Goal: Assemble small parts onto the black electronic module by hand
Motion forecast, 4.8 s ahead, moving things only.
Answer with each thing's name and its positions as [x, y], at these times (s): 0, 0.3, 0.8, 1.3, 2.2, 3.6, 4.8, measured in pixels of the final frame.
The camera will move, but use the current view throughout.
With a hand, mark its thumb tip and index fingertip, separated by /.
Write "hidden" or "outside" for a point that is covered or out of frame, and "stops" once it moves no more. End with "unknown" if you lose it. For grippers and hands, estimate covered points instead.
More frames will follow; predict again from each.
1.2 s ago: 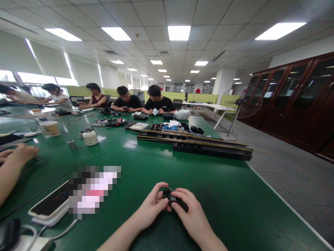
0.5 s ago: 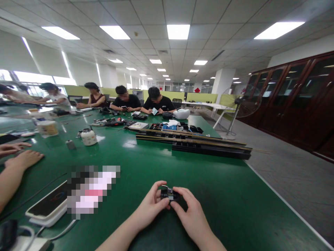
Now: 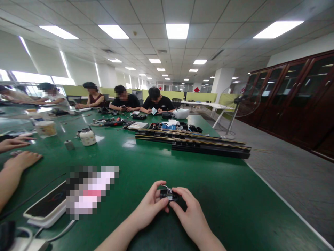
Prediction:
small gray and black part: [170, 197] [170, 197] [170, 197] [170, 197] [173, 198] [180, 189] [177, 191]
right hand: [174, 203]/[171, 192] [174, 202]/[171, 191] [175, 202]/[170, 192] [174, 202]/[169, 195] [174, 203]/[170, 194] [182, 192]/[180, 185] [179, 195]/[176, 187]

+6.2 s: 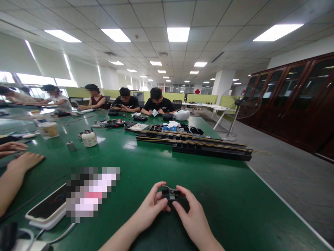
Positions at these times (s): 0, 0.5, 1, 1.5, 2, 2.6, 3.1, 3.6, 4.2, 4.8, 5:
small gray and black part: [172, 197] [172, 195] [173, 197] [178, 193] [196, 185] [196, 185] [176, 197] [174, 201] [171, 196] stops
right hand: [177, 202]/[176, 188] [179, 200]/[178, 187] [176, 202]/[174, 194] [180, 197]/[179, 191] [195, 188]/[196, 182] [196, 189]/[196, 182] [177, 201]/[174, 195] [175, 206]/[172, 200] [179, 202]/[178, 187] stops

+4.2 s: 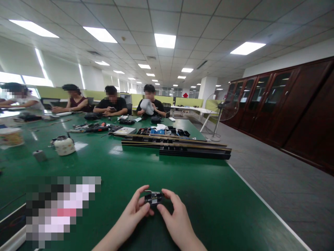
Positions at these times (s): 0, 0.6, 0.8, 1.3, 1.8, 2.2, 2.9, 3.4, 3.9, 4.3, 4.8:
small gray and black part: [154, 201] [155, 200] [155, 200] [156, 203] [157, 202] [165, 194] [181, 187] [184, 186] [177, 188] [167, 193] [162, 197]
left hand: [149, 202]/[149, 187] [151, 205]/[151, 194] [151, 205]/[151, 191] [152, 207]/[151, 193] [152, 205]/[151, 192] [151, 203]/[151, 191] [149, 201]/[149, 189] [150, 201]/[149, 190] [151, 202]/[150, 190] stops
right hand: [162, 206]/[162, 191] [163, 203]/[163, 190] [163, 204]/[162, 190] [159, 208]/[156, 200] [160, 206]/[158, 200] [168, 198]/[166, 191] [181, 190]/[181, 182] [184, 189]/[184, 182] [177, 191]/[178, 185] [168, 197]/[167, 190] [164, 201]/[162, 194]

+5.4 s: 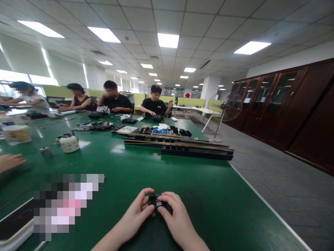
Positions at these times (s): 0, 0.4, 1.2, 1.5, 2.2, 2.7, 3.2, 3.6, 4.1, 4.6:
small gray and black part: [159, 204] [159, 202] [162, 199] [163, 201] [161, 201] [166, 197] [176, 189] [186, 186] [186, 186] [168, 194]
left hand: [155, 204]/[155, 193] [155, 204]/[155, 191] [149, 183]/[159, 188] [155, 183]/[165, 185] [156, 188]/[163, 188] [156, 186]/[163, 188] stops
right hand: [162, 207]/[157, 201] [161, 208]/[158, 201] [165, 205]/[163, 194] [166, 207]/[162, 198] [165, 209]/[160, 198] [167, 201]/[165, 194] [176, 191]/[177, 185] [186, 187]/[191, 180] [185, 188]/[187, 182] [169, 197]/[168, 190]

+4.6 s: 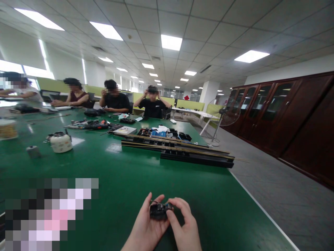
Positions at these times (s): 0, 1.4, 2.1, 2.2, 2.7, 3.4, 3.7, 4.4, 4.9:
small gray and black part: [169, 207] [161, 214] [162, 215] [162, 215] [160, 214] [159, 213] [159, 209] [162, 212] [162, 212]
right hand: [170, 211]/[169, 203] [164, 222]/[159, 210] [164, 224]/[159, 209] [164, 223]/[159, 209] [164, 224]/[161, 206] [165, 222]/[163, 202] [167, 219]/[164, 204] [166, 219]/[162, 210] [165, 219]/[162, 210]

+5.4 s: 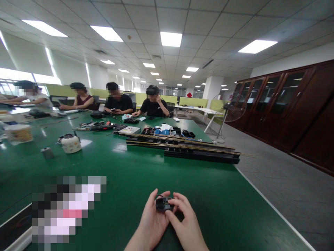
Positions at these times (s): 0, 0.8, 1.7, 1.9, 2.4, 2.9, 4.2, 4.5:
small gray and black part: [168, 206] [197, 193] [168, 208] [169, 208] [168, 208] [166, 208] [167, 203] [168, 204]
right hand: [170, 211]/[168, 204] [196, 193]/[198, 187] [169, 215]/[166, 206] [171, 214]/[167, 206] [170, 215]/[166, 205] [171, 214]/[165, 203] [173, 213]/[169, 196] [175, 209]/[171, 197]

